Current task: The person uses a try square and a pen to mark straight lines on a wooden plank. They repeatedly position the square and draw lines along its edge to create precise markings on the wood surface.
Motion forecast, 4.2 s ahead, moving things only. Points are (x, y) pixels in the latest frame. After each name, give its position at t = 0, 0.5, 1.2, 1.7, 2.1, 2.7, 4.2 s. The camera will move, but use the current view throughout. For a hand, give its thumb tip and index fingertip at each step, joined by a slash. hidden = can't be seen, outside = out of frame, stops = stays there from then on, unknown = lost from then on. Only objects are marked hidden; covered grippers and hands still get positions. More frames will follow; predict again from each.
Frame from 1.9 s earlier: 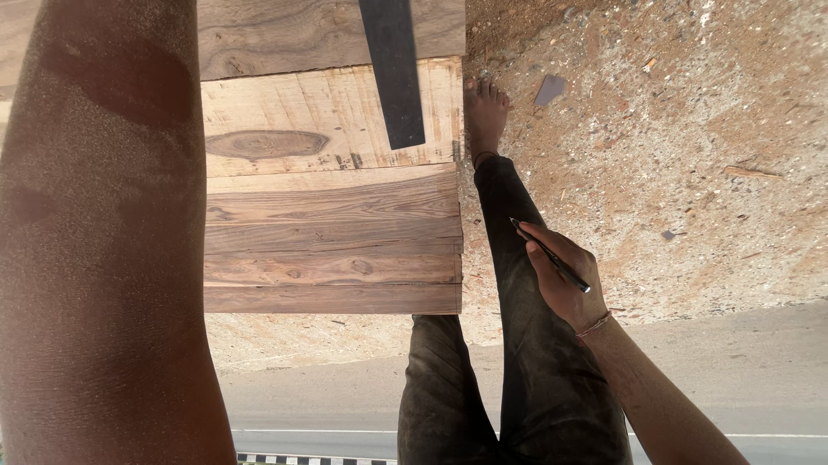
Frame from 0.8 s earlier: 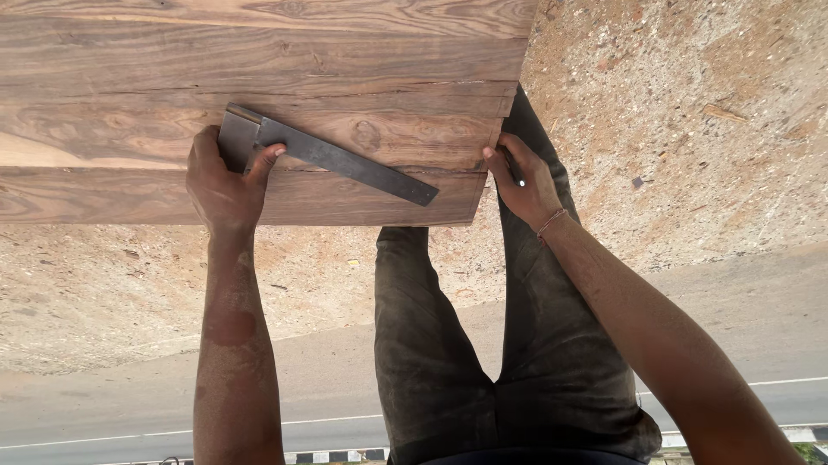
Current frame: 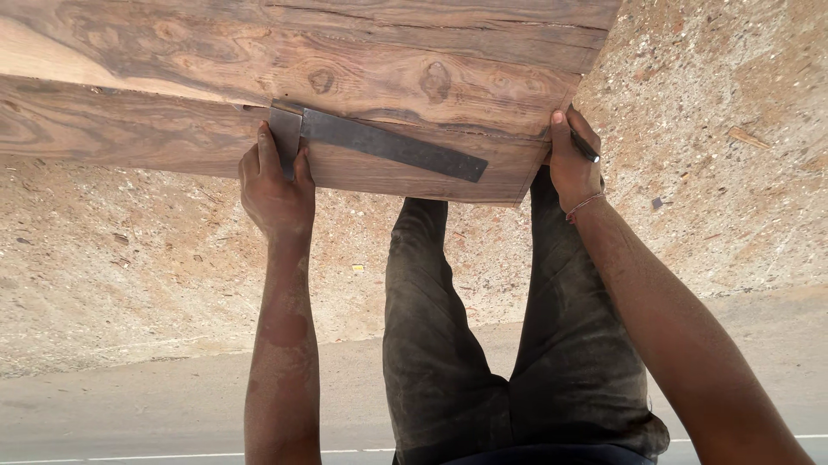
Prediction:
metal try square: (347, 133) (344, 138) (337, 144) (337, 146) (336, 144) (338, 139) outside
black pen: (581, 143) (586, 142) (588, 132) (588, 128) (591, 127) (587, 136) (574, 139)
left hand: (304, 151)/(259, 124) (302, 157)/(261, 125) (297, 155)/(258, 129) (292, 156)/(257, 127) (295, 154)/(258, 127) (299, 152)/(259, 125) (522, 101)/(564, 18)
right hand: (556, 114)/(544, 111) (556, 114)/(541, 125) (554, 117)/(544, 126) (554, 118)/(548, 116) (554, 117)/(550, 111) (554, 117)/(554, 111) (555, 116)/(562, 110)

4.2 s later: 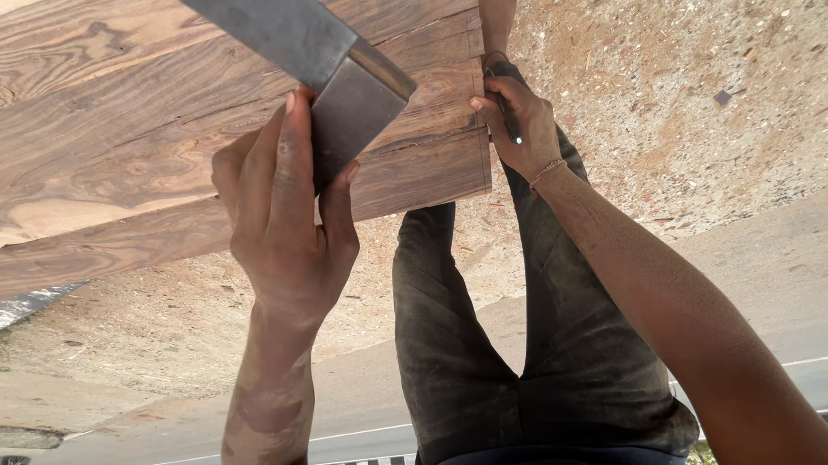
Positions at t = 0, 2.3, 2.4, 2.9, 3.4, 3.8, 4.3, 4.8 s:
metal try square: (304, 45) hidden (371, 82) (417, 79) (443, 79) stops
black pen: (507, 115) (492, 134) (492, 135) (491, 130) (494, 132) (494, 133) stops
left hand: (340, 169)/(296, 117) (390, 80)/(369, 70) (398, 78)/(354, 50) (402, 108)/(378, 59) (404, 118)/(389, 80) (405, 115)/(393, 83) stops

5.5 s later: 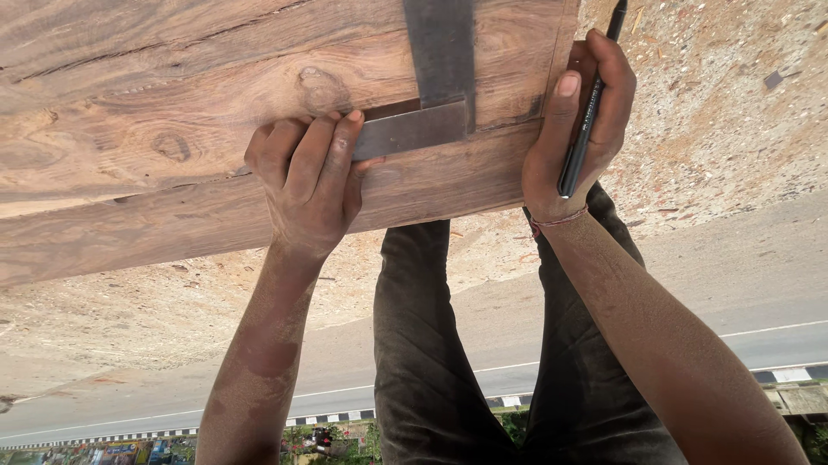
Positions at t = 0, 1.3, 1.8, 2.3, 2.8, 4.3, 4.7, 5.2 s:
metal try square: (442, 78) (320, 71) (417, 45) outside outside (495, 40) (514, 40) (521, 31)
black pen: (591, 103) outside (603, 92) (563, 102) (560, 114) (575, 127) (585, 52) (596, 88)
left hand: (372, 150)/(356, 115) (337, 197)/(302, 172) (370, 162)/(343, 120) (443, 93)/(419, 29) (432, 92)/(413, 31) (424, 100)/(284, 37) (451, 95)/(302, 95) (430, 100)/(303, 89)
right hand: (568, 85)/(586, 43) outside (559, 75)/(609, 25) (532, 93)/(556, 51) (527, 93)/(551, 52) (532, 93)/(539, 75) (484, 103)/outside (489, 102)/(566, 17)

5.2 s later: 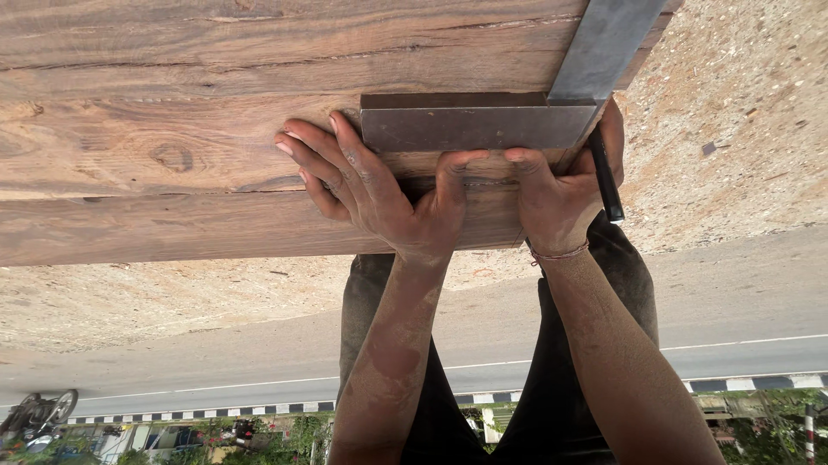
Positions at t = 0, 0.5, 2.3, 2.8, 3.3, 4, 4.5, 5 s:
metal try square: (550, 110) (557, 111) (582, 23) (576, 26) (567, 31) (556, 41) (560, 30) (564, 37)
black pen: (602, 168) (600, 171) hidden hidden hidden (734, 230) (730, 228) (725, 226)
left hand: (456, 156)/(332, 127) (478, 165)/(340, 130) (468, 162)/(425, 99) (478, 159)/(468, 98) (464, 148)/(462, 97) (478, 155)/(456, 92) (468, 153)/(457, 97) (453, 136)/(458, 92)
right hand: (506, 163)/(581, 95) (503, 149)/(564, 101) unknown

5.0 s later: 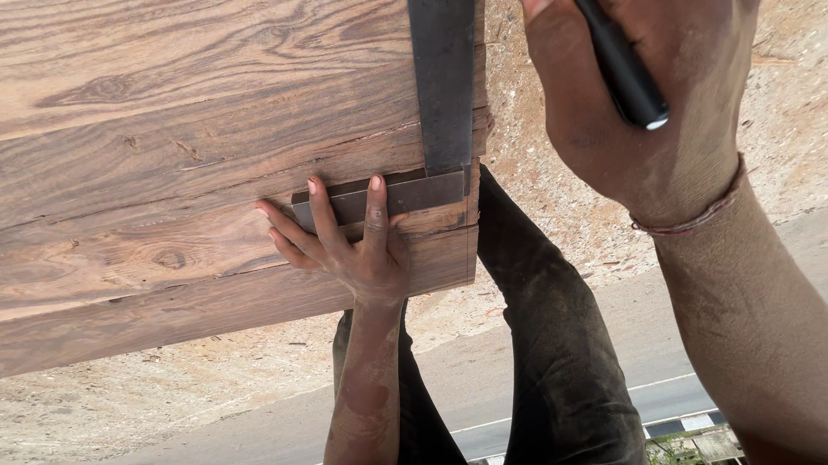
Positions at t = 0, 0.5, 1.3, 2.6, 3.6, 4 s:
metal try square: (445, 127) (446, 130) (445, 136) (354, 124) outside outside
black pen: (552, 250) (544, 250) (527, 256) (569, 313) (602, 60) outside
left hand: (381, 210)/(377, 178) (390, 216)/(377, 178) (394, 220)/(374, 177) (317, 244)/(268, 188) outside outside

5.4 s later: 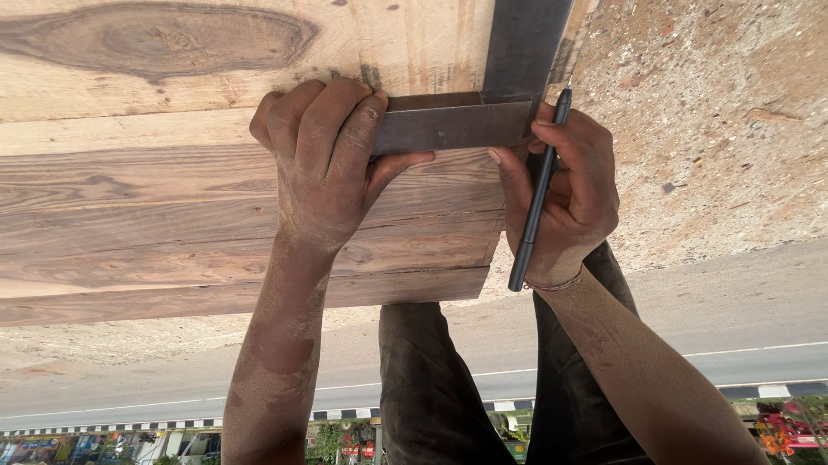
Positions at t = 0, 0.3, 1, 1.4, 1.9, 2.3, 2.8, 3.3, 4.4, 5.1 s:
left hand: (432, 162)/(388, 98) (434, 160)/(379, 102) (381, 154)/(328, 111) (382, 154)/(327, 109) (379, 152)/(321, 107) (381, 153)/(326, 110) (382, 153)/(322, 109) (383, 151)/(323, 106) (373, 148)/(319, 102) (376, 148)/(322, 102)
right hand: (494, 149)/(534, 123) (496, 150)/(536, 125) (500, 148)/(544, 122) (501, 149)/(544, 126) (501, 148)/(545, 121) (503, 149)/(546, 123) (503, 149)/(546, 125) (503, 149)/(547, 126) (503, 144)/(550, 120) (505, 145)/(550, 120)

